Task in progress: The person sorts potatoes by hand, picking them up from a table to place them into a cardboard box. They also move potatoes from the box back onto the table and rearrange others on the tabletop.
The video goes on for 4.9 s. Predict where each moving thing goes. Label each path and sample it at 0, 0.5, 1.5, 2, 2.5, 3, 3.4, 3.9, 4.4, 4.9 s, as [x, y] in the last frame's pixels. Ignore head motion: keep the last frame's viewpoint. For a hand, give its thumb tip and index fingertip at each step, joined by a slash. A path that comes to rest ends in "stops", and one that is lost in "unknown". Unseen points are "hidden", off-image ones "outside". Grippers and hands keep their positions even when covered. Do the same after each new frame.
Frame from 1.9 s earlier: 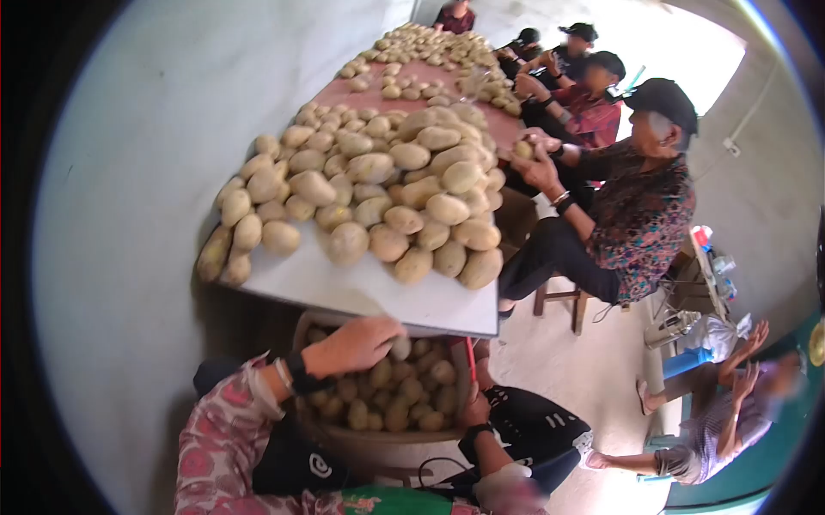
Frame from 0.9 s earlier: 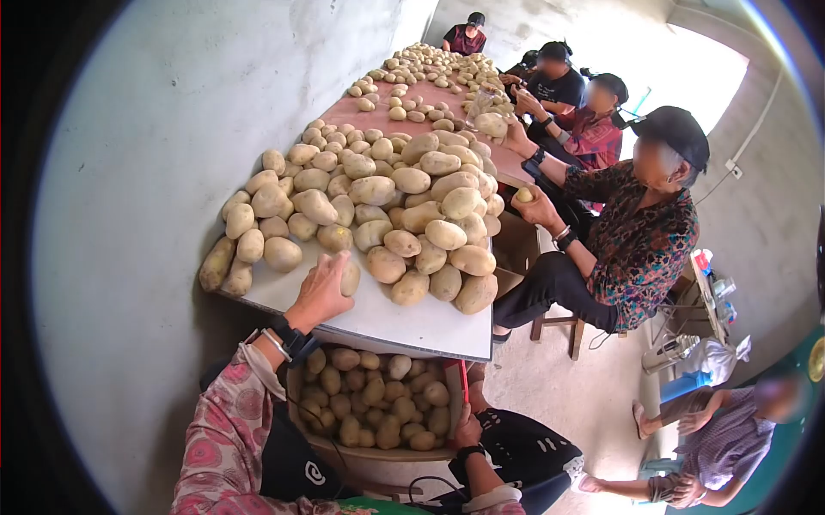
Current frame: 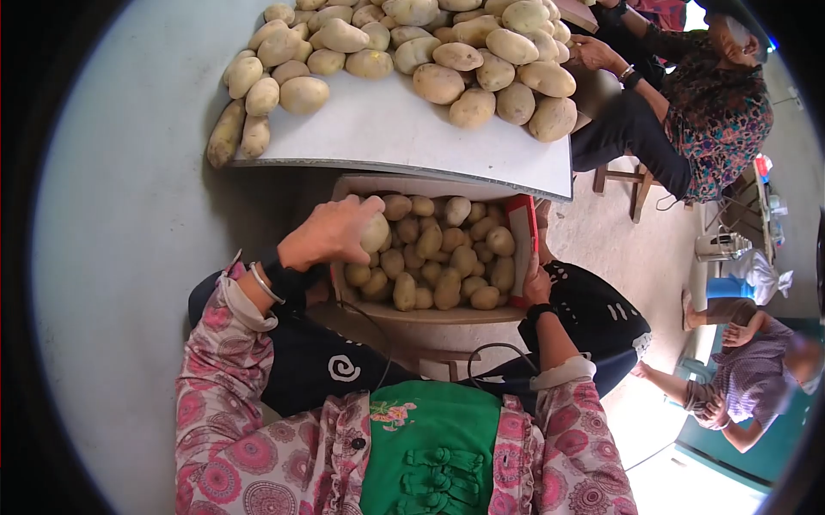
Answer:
plump pale potato: [370, 232] [497, 212] stops
smooth oval yellow potato: [262, 97] [262, 97] [261, 96] [260, 96] [271, 100] [271, 105] [275, 113] [278, 118] hidden hidden
small oval pale potato: [245, 76] [245, 76] [245, 76] [245, 76] [245, 76] [250, 77] [254, 79] [263, 78] [290, 61] [305, 56]
left hand: [361, 255]/[374, 209] [468, 207]/[462, 185] [249, 76]/[236, 43] [255, 113]/[251, 73] [265, 114]/[262, 78] [282, 114]/[250, 60] [286, 136]/[252, 69] [296, 133]/[267, 63] [309, 102]/[302, 49] [331, 102]/[330, 67]

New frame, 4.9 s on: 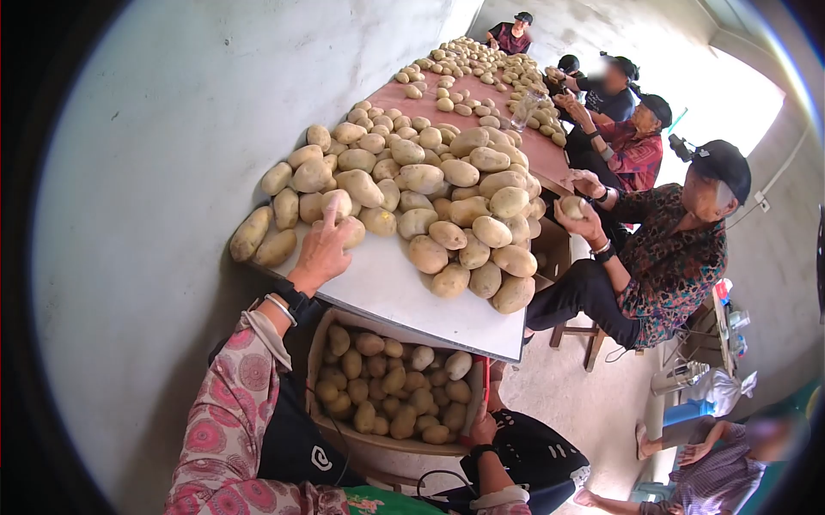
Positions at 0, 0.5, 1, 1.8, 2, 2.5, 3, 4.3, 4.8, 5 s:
smooth oval yellow potato: hidden hidden hidden hidden hidden [318, 246] [376, 281] [376, 270] [365, 264] [367, 264]
small oval pale potato: [336, 205] [312, 217] [310, 225] stops
left hand: [346, 251]/[353, 222] [326, 254]/[315, 220] [324, 258]/[315, 228] [325, 266]/[321, 242] [325, 266]/[321, 238] [312, 224]/[321, 226] [382, 272]/[388, 272] [361, 243]/[387, 259] [375, 262]/[383, 258] [359, 243]/[386, 263]

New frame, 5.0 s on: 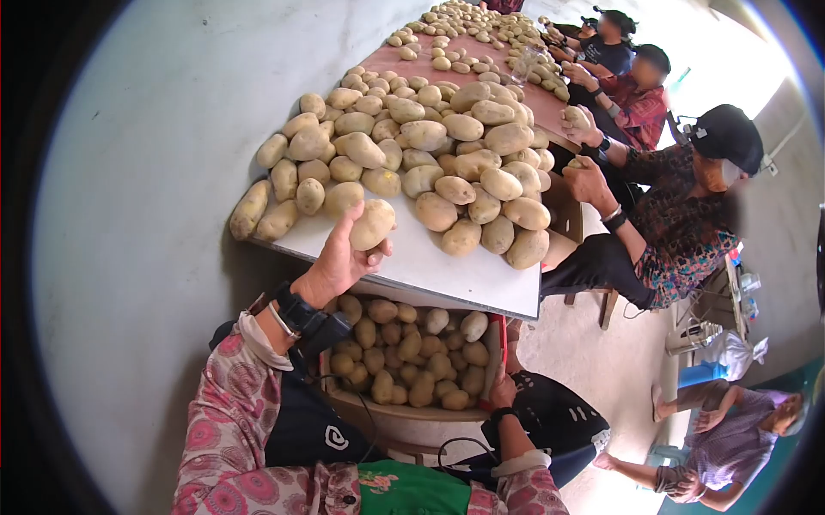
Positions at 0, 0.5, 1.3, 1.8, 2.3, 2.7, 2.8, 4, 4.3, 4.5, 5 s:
smooth oval yellow potato: [371, 225] [391, 227] [382, 238] [378, 237] [395, 232] [386, 234] [382, 234] [392, 234] [397, 236] [394, 240] [371, 226]
left hand: [361, 203]/[392, 223] [367, 203]/[407, 216] [374, 213]/[399, 242] [364, 207]/[404, 245] [403, 258]/[401, 209] [407, 262]/[397, 209] [407, 262]/[397, 211] [321, 192]/[403, 202] [323, 192]/[405, 201] [397, 243]/[412, 220] [356, 207]/[385, 216]

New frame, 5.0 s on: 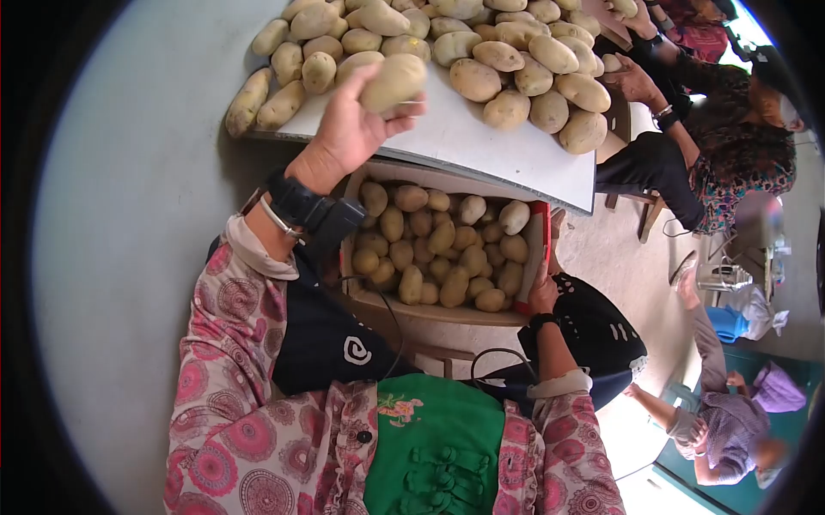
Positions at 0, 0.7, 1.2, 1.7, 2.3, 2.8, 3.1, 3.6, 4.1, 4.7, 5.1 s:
rounded tan potato: [357, 68] [357, 68] [357, 68] [362, 70] [428, 105] [434, 122] [412, 94] [331, 33] [339, 49] hidden hidden
left hand: [373, 60]/[412, 73] [439, 143]/[442, 135] [356, 84]/[335, 40] [368, 95]/[351, 57] [429, 132]/[424, 85] [437, 144]/[442, 100] [434, 81]/[420, 78] [295, 25]/[332, 18] [301, 25]/[347, 13] [396, 42]/[468, 70] [372, 82]/[380, 75]
right hand: [543, 261]/[536, 277] [544, 261]/[537, 275] [545, 263]/[537, 279] [545, 262]/[537, 279] [528, 281]/[535, 271] [545, 264]/[535, 282] [543, 264]/[536, 280] [544, 263]/[535, 282] [539, 268]/[541, 271] [546, 260]/[537, 277] [529, 289]/[528, 265]

